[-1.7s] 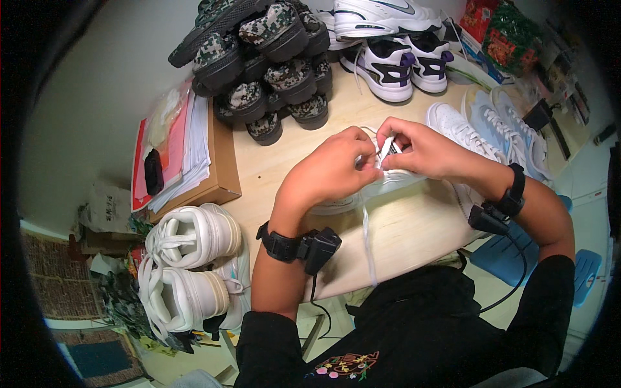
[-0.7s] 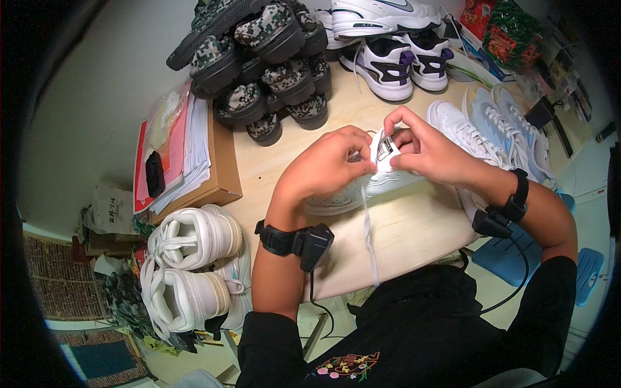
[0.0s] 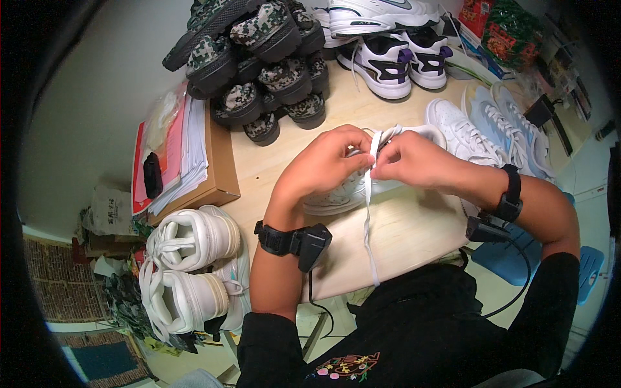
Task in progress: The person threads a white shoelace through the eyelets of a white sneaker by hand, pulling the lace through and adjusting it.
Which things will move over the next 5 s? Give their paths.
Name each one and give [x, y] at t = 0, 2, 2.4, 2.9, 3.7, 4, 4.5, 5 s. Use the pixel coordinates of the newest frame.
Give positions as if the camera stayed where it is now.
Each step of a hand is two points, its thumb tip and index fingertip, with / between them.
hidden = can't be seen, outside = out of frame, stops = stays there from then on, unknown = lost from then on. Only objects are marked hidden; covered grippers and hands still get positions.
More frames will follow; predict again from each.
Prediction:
white shoelace: [373, 163] [377, 166] [377, 167] [375, 161] [373, 146] [378, 140] [390, 151] [409, 182]
left hand: [369, 162]/[367, 157] [376, 184]/[373, 170] [374, 185]/[371, 169] [374, 177]/[376, 162] [385, 132]/[395, 125] [381, 132]/[391, 128] [389, 148]/[390, 140] [392, 221]/[397, 214]
right hand: [375, 179]/[379, 178] [383, 163]/[385, 162] [383, 163]/[384, 162] [374, 170]/[377, 165] [387, 71]/[371, 90] [394, 61]/[373, 73] [396, 62]/[376, 71] [404, 48]/[389, 63]

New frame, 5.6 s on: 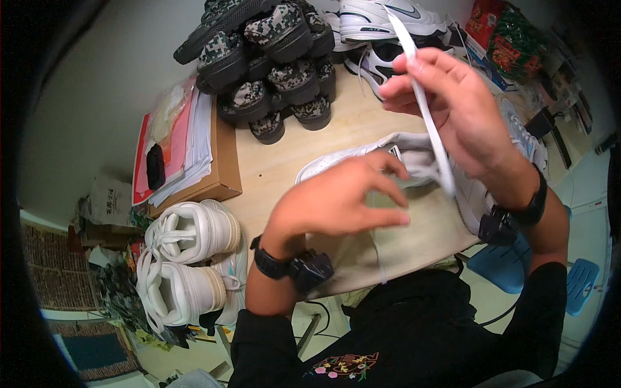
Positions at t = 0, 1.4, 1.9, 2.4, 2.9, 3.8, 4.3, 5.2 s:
white sneaker: [374, 153] [374, 153] [374, 153] [374, 153] [371, 176] [374, 165] [377, 163] [377, 174]
white shoelace: [439, 155] [371, 181] [370, 161] [373, 182] [366, 181] [371, 168] [373, 173] [373, 179]
left hand: [397, 218]/[403, 203] [351, 271]/[377, 250] [368, 171]/[366, 151] [383, 144]/[382, 151] [359, 123]/[368, 138] [366, 151]/[363, 166] [367, 154]/[353, 164] [366, 163]/[364, 156]
right hand: [415, 60]/[391, 65] [421, 53]/[404, 58] [376, 142]/[372, 140] [379, 118]/[378, 122] [397, 144]/[390, 108] [392, 139]/[382, 125] [387, 142]/[376, 130] [383, 151]/[371, 138]

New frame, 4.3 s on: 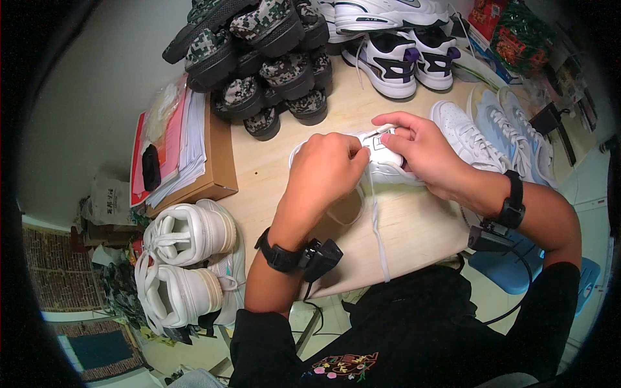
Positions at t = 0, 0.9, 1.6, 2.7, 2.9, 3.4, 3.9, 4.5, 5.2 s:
white sneaker: [375, 161] [374, 172] [367, 196] [358, 197] [362, 194] [359, 190] [359, 186] [365, 188] [374, 179]
white shoelace: [370, 171] [370, 178] [380, 188] [372, 172] [378, 177] [374, 168] [371, 166] [373, 169] [362, 171]
left hand: [364, 151]/[350, 162] [362, 161]/[361, 154] [375, 178]/[378, 164] [338, 135]/[334, 131] [351, 159]/[356, 135] [322, 133]/[325, 121] [306, 112]/[303, 109] [370, 157]/[360, 148] [360, 197]/[349, 178]
right hand: [384, 139]/[373, 126] [380, 148]/[368, 135] [393, 165]/[375, 151] [398, 172]/[376, 152] [398, 167]/[377, 135] [396, 163]/[378, 130] [394, 158]/[374, 130] [388, 162]/[381, 149] [374, 168]/[369, 168]

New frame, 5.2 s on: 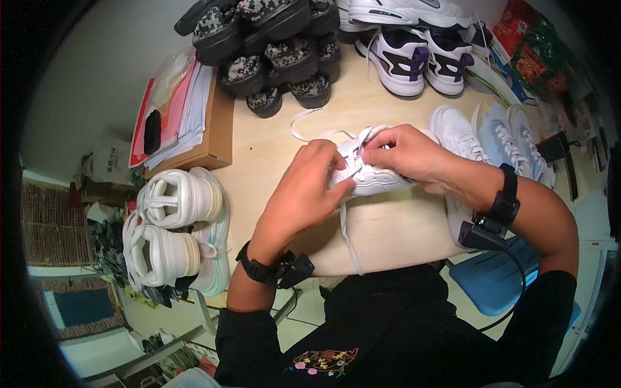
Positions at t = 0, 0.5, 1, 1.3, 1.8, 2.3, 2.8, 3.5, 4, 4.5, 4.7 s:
white sneaker: [363, 171] [359, 170] [362, 174] [365, 174] [364, 184] [362, 191] [360, 193] [360, 194] [360, 196] [364, 191] [366, 190]
white shoelace: [353, 161] [355, 161] [367, 165] [363, 159] [350, 166] [350, 173] [350, 175] [350, 174] [346, 169] [348, 167] [350, 166]
left hand: [347, 186]/[339, 165] [352, 180]/[344, 169] [366, 174]/[357, 159] [382, 181]/[355, 162] [363, 205]/[350, 183] [353, 197]/[345, 186] [343, 202]/[341, 188] [347, 195]/[343, 188] [348, 193]/[340, 185] [356, 183]/[346, 178] [357, 184]/[348, 177]
right hand: [365, 160]/[361, 159] [366, 149]/[367, 156] [378, 167]/[373, 163] [397, 159]/[386, 147] [393, 177]/[378, 170] [375, 180]/[372, 174] [377, 180]/[379, 175] [376, 179]/[374, 176] [373, 188]/[368, 183] [375, 174]/[366, 164] [379, 181]/[371, 172]

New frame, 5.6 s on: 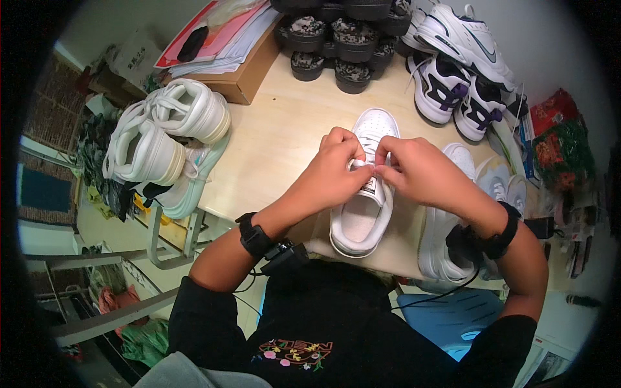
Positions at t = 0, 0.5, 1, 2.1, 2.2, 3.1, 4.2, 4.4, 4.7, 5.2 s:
white sneaker: [367, 180] [368, 179] [363, 171] [364, 169] stops
white shoelace: [369, 157] [370, 154] [362, 144] stops
left hand: [369, 170]/[356, 162] [363, 170]/[363, 162] [356, 157]/[354, 148] [357, 161]/[354, 151] [357, 161]/[354, 151] [358, 156]/[356, 149] [353, 150]/[354, 157] [360, 156]/[354, 159] [360, 160]/[357, 155] [354, 148]/[355, 152]
right hand: [381, 171]/[387, 166] [386, 172]/[384, 162] [385, 160]/[380, 145] [381, 165]/[379, 157] [381, 166]/[380, 158] [382, 159]/[382, 155] [373, 153]/[378, 155] [376, 151]/[382, 152] [381, 155]/[382, 149] [377, 155]/[378, 152]

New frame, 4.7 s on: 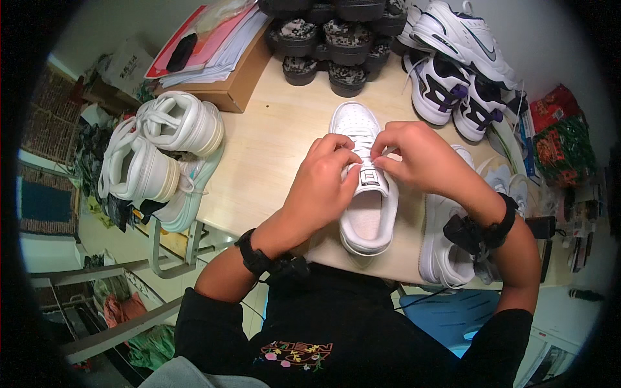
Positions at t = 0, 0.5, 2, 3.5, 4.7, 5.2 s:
white sneaker: [367, 175] [365, 176] [369, 175] [363, 199] stops
white shoelace: [364, 153] [362, 154] [370, 156] [374, 189] stops
left hand: [357, 168]/[354, 163] [351, 156]/[352, 160] [349, 190]/[358, 178] [354, 179]/[331, 139] [361, 172]/[335, 143] [364, 177]/[341, 143]
right hand: [379, 163]/[379, 157] [375, 163]/[375, 159] [383, 165]/[388, 180] [378, 171]/[385, 179] [373, 166]/[373, 167] [371, 167]/[373, 168]

